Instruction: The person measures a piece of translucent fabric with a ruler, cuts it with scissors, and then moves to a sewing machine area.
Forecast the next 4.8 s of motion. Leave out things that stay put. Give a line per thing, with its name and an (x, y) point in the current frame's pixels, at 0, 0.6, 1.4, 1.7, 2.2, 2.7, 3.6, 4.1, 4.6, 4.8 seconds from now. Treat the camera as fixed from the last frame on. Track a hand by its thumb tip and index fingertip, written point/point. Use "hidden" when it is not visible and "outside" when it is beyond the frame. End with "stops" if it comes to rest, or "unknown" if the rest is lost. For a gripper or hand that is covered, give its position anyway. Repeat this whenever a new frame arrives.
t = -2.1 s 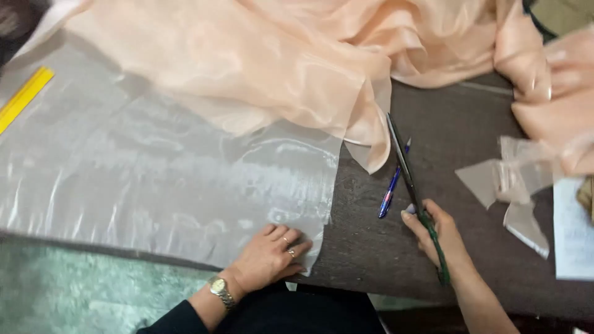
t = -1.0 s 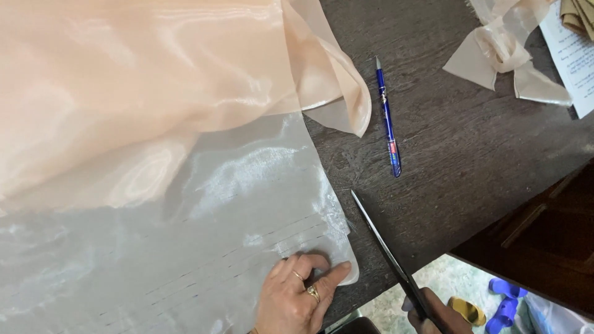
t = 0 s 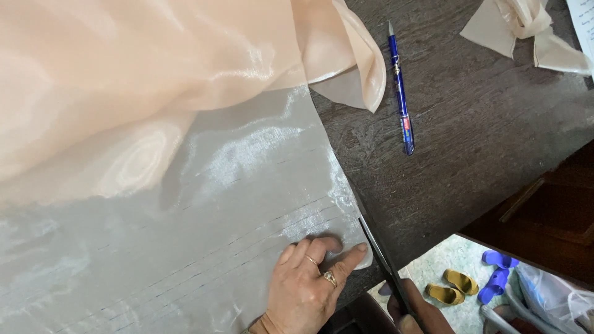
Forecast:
large scissors with green handles: (405, 302) (387, 290) (391, 286) (393, 283) (383, 261) (382, 258) (446, 257) (483, 145) (442, 92) (441, 63)
left hand: (349, 261)/(364, 245) (344, 267)/(359, 251) (348, 264)/(360, 248) (347, 265)/(362, 248) (348, 267)/(362, 251) (348, 265)/(363, 250) (368, 285)/(360, 248) (352, 265)/(350, 248) (360, 246)/(344, 228) (365, 244)/(348, 227)
right hand: (401, 310)/(383, 300) (387, 317)/(368, 299) (385, 302)/(375, 293) (391, 304)/(384, 303) (384, 309)/(388, 263) (378, 317)/(381, 266) (451, 274)/(446, 287) (517, 154)/(483, 141) (524, 85)/(446, 92) (502, 54)/(447, 55)

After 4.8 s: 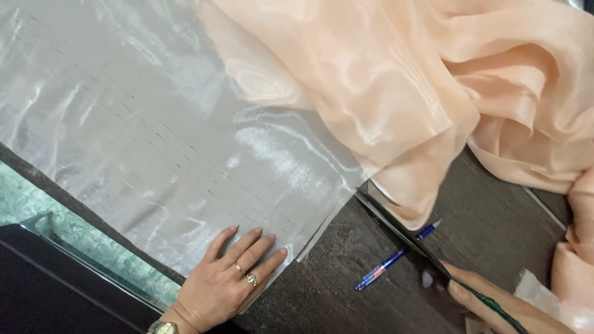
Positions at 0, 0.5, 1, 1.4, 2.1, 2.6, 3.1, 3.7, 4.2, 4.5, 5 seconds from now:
large scissors with green handles: (436, 264) (411, 261) (410, 261) (409, 260) (410, 256) (391, 244) (375, 236) (366, 229) (349, 214) stops
left hand: (275, 273)/(285, 250) (275, 269)/(286, 246) (274, 270)/(284, 248) (274, 271)/(284, 248) (273, 272)/(283, 249) (272, 272)/(282, 248) (272, 270)/(280, 248) (272, 272)/(280, 249) (267, 272)/(279, 252) (262, 268)/(277, 251) (264, 274)/(278, 253)
right hand: (467, 305)/(444, 266) (428, 289)/(409, 250) (407, 280)/(390, 264) (405, 280)/(387, 262) (417, 280)/(407, 255) (391, 263)/(385, 256) (371, 254)/(349, 236) (358, 242)/(360, 256) (340, 227)/(345, 243) (338, 226)/(338, 236) (343, 222)/(362, 234)

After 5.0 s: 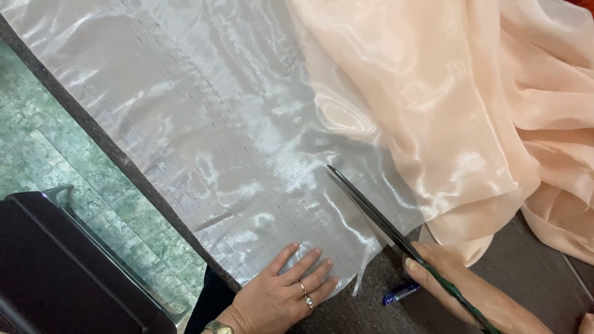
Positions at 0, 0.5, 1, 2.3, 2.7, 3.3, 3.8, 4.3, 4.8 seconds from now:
large scissors with green handles: (409, 252) (388, 232) (374, 216) (354, 185) (351, 185) (333, 161) (324, 150) (324, 149) (305, 128)
left hand: (321, 298)/(336, 280) (322, 296)/(335, 282) (326, 301)/(333, 284) (325, 294)/(334, 279) (318, 293)/(329, 280) (168, 106)/(148, 66) (178, 107)/(158, 67) stops
right hand: (406, 262)/(420, 277) (376, 239)/(357, 224) (365, 225)/(348, 224) (341, 188)/(354, 211) (339, 192)/(355, 212) (320, 167)/(347, 189) (314, 156)/(338, 182) (311, 154)/(336, 178) (292, 134)/(313, 160)

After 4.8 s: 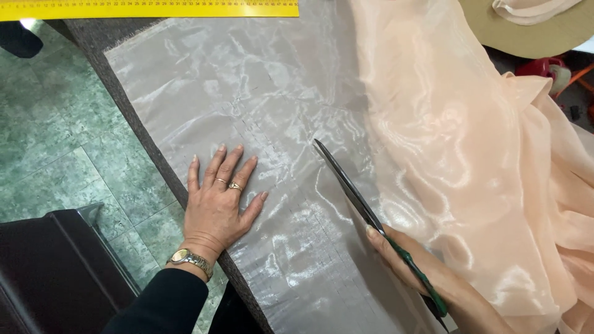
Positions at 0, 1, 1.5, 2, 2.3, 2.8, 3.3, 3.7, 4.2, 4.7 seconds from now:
large scissors with green handles: (378, 228) (356, 205) (357, 202) (340, 180) (342, 182) (332, 167) (326, 162) (344, 190) (424, 304) outside
left hand: (265, 195)/(255, 159) (261, 199)/(251, 160) (260, 197)/(249, 159) (260, 197)/(249, 158) (260, 197)/(249, 159) (261, 197)/(249, 159) (261, 197)/(249, 158) (261, 197)/(250, 160) (245, 177)/(243, 142) (152, 24)/outside
right hand: (367, 233)/(382, 258) (344, 210)/(357, 234) (344, 205)/(347, 226) (326, 180)/(333, 205) (326, 182)/(332, 204) (318, 167)/(322, 180) (309, 160)/(325, 190) (328, 194)/(335, 209) (400, 314)/(408, 303) outside/(385, 327)

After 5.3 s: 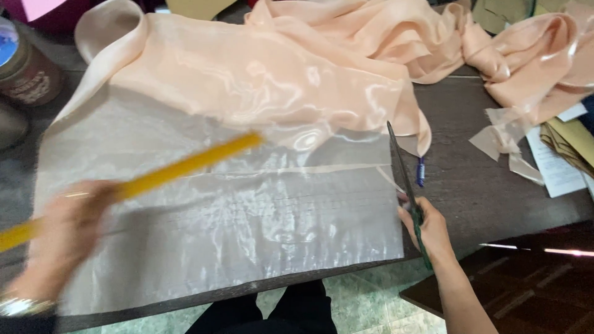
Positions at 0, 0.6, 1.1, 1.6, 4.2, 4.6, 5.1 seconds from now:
large scissors with green handles: (411, 199) (443, 210) (442, 203) (438, 207) hidden (272, 270) outside
yellow ruler: (107, 197) (279, 187) (284, 187) (272, 191) outside outside outside
left hand: (105, 199)/(113, 190) (307, 183)/(313, 174) (305, 181)/(310, 173) (303, 186)/(312, 179) outside outside outside
right hand: (397, 210)/(400, 206) (431, 219)/(440, 211) (429, 214)/(441, 214) (427, 215)/(437, 204) (371, 192)/(377, 188) (260, 285)/(266, 288) outside

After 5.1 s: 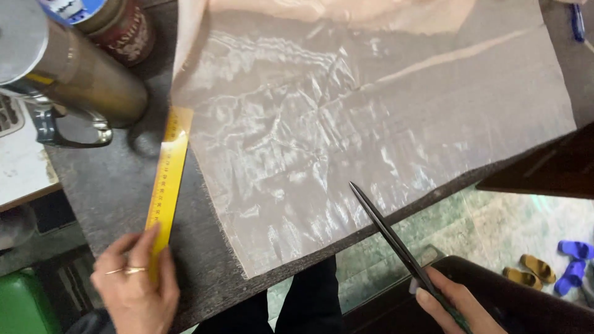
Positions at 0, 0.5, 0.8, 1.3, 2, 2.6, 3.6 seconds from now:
large scissors with green handles: (416, 271) (414, 324) (394, 319) (381, 305) (382, 302) (376, 298) (364, 276)
left hand: (165, 248)/(161, 227) (299, 251)/(310, 239) (296, 252)/(309, 240) (294, 256)/(307, 243) (295, 254)/(308, 242) (296, 257)/(308, 244) (295, 261)/(307, 249)
right hand: (415, 282)/(411, 293) outside outside/(396, 316) outside/(389, 301) outside/(389, 297) outside/(385, 296) (309, 308)/(322, 251)

